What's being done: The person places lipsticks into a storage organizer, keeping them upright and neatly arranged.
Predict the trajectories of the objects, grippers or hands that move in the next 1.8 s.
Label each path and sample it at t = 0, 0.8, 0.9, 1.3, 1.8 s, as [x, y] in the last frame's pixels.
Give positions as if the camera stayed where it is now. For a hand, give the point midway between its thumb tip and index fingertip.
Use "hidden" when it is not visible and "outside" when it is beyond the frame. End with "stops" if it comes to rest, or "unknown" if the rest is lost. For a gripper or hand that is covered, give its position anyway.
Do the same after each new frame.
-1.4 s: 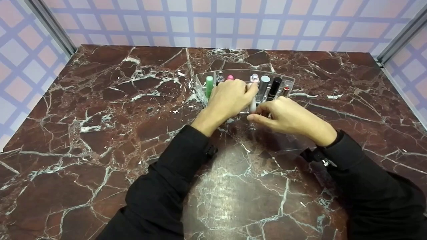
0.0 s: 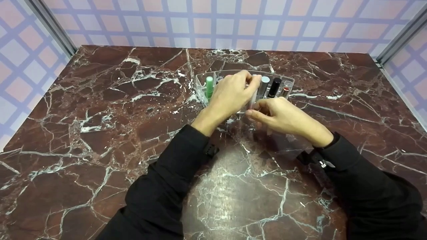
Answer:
white lipstick tube: [254, 95] [245, 76] [245, 76] [244, 76] hidden
left hand: [254, 79] [244, 66] stops
right hand: [248, 115] [262, 112] stops

